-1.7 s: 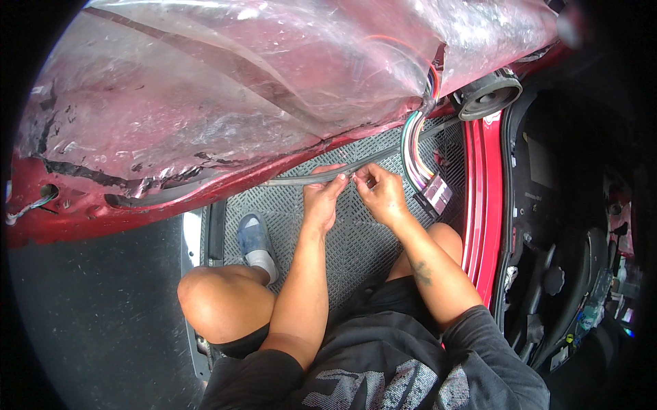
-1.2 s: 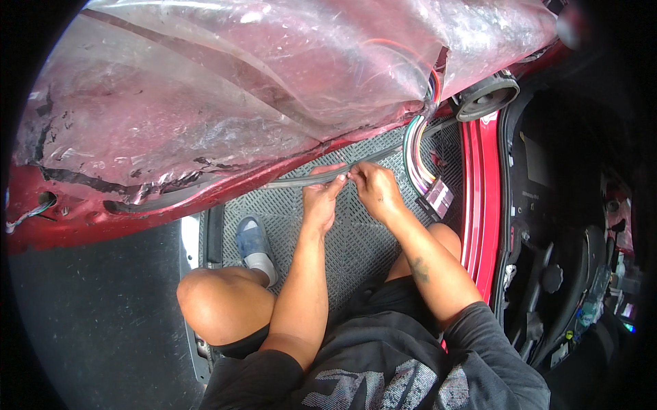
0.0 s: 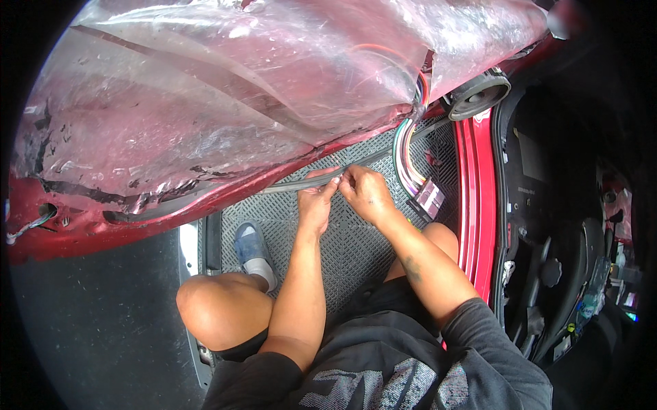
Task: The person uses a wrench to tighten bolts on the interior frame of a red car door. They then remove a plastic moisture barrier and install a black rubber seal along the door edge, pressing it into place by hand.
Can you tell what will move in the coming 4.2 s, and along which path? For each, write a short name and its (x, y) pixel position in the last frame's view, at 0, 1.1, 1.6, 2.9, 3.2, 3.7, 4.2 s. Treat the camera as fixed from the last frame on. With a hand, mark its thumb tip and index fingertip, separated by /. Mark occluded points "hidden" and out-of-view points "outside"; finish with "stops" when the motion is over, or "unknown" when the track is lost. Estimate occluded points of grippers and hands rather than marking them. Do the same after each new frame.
black rubber door seal: (344, 171) (401, 163) (415, 177) (538, 174) (549, 164) (553, 158) (553, 158)
left hand: (338, 179)/(333, 170) (353, 180)/(361, 170) (384, 189)/(384, 180) (538, 194)/(531, 190) (534, 194)/(531, 191) (537, 188)/(534, 185) (538, 187)/(535, 183)
right hand: (343, 180)/(349, 179) (368, 204)/(370, 192) (454, 207)/(453, 204) (523, 199)/(519, 189) (581, 243)/(581, 227) (598, 306)/(599, 306) (598, 300)/(598, 298)

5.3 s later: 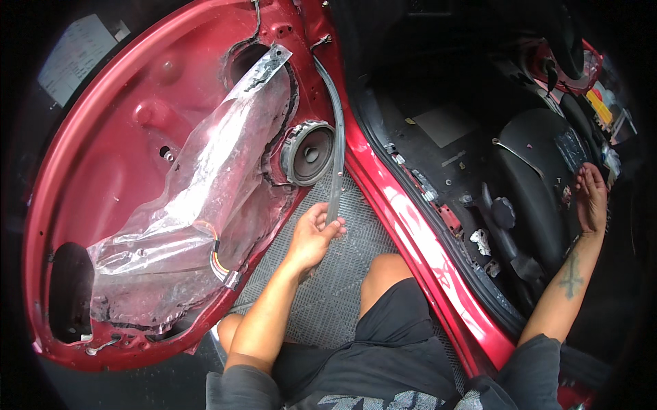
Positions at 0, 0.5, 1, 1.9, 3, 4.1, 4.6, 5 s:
black rubber door seal: (336, 195) (331, 196) (323, 196) (325, 192) (333, 193) (346, 179) (376, 155) (354, 149)
small plastic retaining clip: hidden (491, 122) (326, 213) (325, 209) hidden hidden hidden hidden
left hand: (339, 221)/(338, 208) (321, 223)/(330, 197) (320, 218)/(325, 201) (323, 223)/(321, 199) (333, 224)/(326, 203) (335, 204)/(340, 189) (372, 161)/(372, 156) (354, 173)/(347, 164)
right hand: (589, 172)/(584, 162) (498, 130)/(489, 117) (332, 212)/(329, 209) (331, 209)/(330, 204) (340, 219)/(343, 211) (391, 204)/(387, 192) (600, 189)/(600, 187) (576, 194)/(577, 191)

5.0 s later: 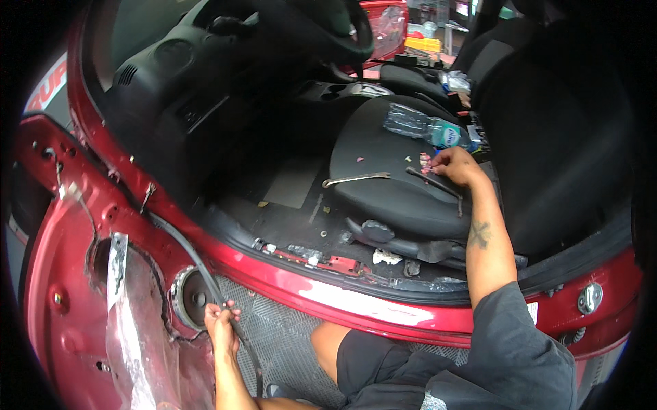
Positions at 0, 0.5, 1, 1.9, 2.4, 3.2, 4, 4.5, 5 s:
black rubber door seal: (216, 292) (206, 310) (181, 308) (176, 287) (172, 287) (173, 286) (177, 269) (202, 274) (202, 279)
small plastic retaining clip: (432, 167) (426, 143) (212, 290) (179, 289) (174, 291) hidden hidden hidden hidden
small plastic retaining clip: hidden hidden hidden hidden hidden hidden hidden (439, 173) (453, 142)
left hand: (229, 311)/(219, 309) (192, 310)/(201, 296) (171, 303)/(184, 300) (188, 294)/(186, 285) (187, 296)/(186, 287) (187, 296)/(186, 288) (176, 277)/(188, 272) (197, 263)/(199, 257) (193, 268)/(191, 256)
right hand: (437, 170)/(436, 165) (424, 147)/(426, 145) (213, 289)/(213, 285) (179, 286)/(178, 283) (179, 291)/(177, 287) (182, 295)/(180, 287) (241, 176)/(243, 156) (443, 181)/(442, 172) (454, 134)/(453, 135)

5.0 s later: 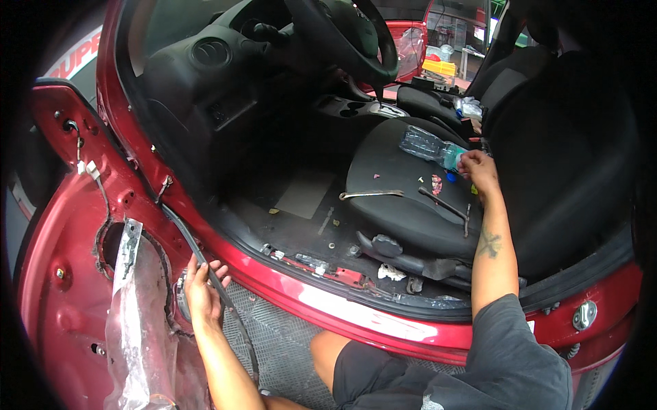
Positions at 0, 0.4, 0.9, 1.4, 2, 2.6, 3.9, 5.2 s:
black rubber door seal: (212, 277) (195, 264) (189, 246) (175, 240) (172, 245) (171, 244) (194, 214) (203, 224)
small plastic retaining clip: (461, 164) (383, 176) (211, 215) (171, 229) (168, 235) hidden hidden hidden
left hand: (205, 265)/(204, 254) (188, 250)/(185, 239) (186, 239)/(186, 240) (182, 242)/(179, 233) (178, 248)/(175, 239) (178, 248)/(177, 238) (199, 214)/(184, 208) (213, 226)/(191, 221)
right hand: (463, 157)/(461, 158) (446, 143)/(441, 141) (214, 212)/(211, 211) (173, 228)/(171, 226) (171, 233)/(170, 231) (174, 239)/(172, 233) (285, 196)/(281, 188) (292, 194)/(283, 183)

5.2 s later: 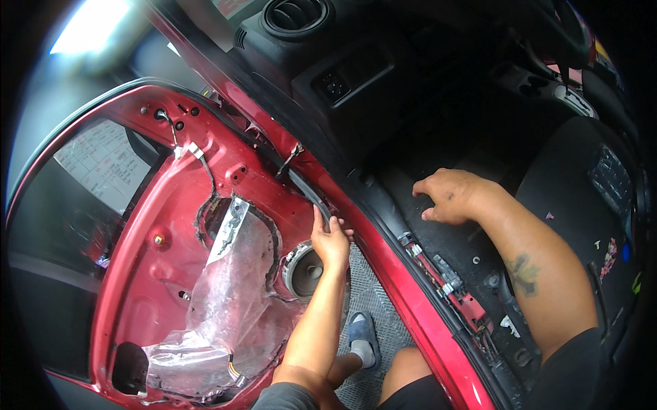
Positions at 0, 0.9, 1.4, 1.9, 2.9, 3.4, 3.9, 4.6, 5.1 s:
black rubber door seal: (325, 213) (321, 198) (321, 197) (318, 209) (308, 196) (306, 192) (316, 199) (307, 195) (309, 195)
left hand: (335, 218)/(314, 206) (328, 201)/(313, 190) (341, 202)/(327, 189) (287, 147)/(273, 150) (283, 139)/(271, 142) (275, 151)/(269, 143) (282, 166)/(271, 164) (255, 159)/(260, 149) (265, 150)/(264, 155)
right hand: (426, 216)/(423, 193) (430, 217)/(424, 195) (436, 215)/(430, 191) (433, 221)/(427, 197) (425, 225)/(420, 201) (414, 229)/(411, 205) (415, 232)/(411, 206) (418, 228)/(415, 204) (428, 220)/(425, 198)

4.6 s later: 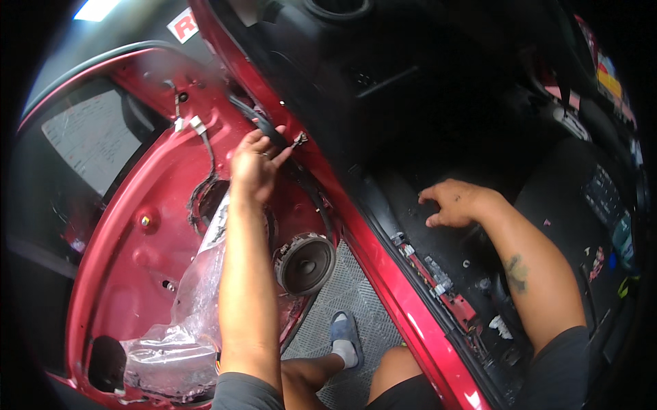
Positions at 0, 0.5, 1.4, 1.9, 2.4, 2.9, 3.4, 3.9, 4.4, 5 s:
black rubber door seal: (306, 184) (307, 185) (310, 186) (307, 185) (307, 185) (307, 185) (307, 185) (307, 185) (307, 185) (320, 186)
red car door: (169, 277) (169, 277) (169, 277) (169, 277) (169, 277) (169, 277) (168, 279) (171, 273) (180, 256) (173, 259)
left hand: (267, 137)/(272, 127) (278, 129)/(276, 134) (283, 126)/(279, 135) (247, 94)/(240, 91) (56, 124)/(43, 109) (69, 287)/(64, 277) (72, 292)/(69, 288) (72, 274)/(71, 277) (86, 260)/(79, 262) (79, 261)/(77, 265)
right hand: (432, 223)/(427, 199) (440, 216)/(435, 195) (442, 215)/(437, 194) (443, 216)/(438, 194) (443, 223)/(437, 199) (426, 251)/(421, 225) (454, 204)/(462, 195) (293, 179)/(299, 173) (291, 169)/(294, 161) (317, 169)/(309, 170)

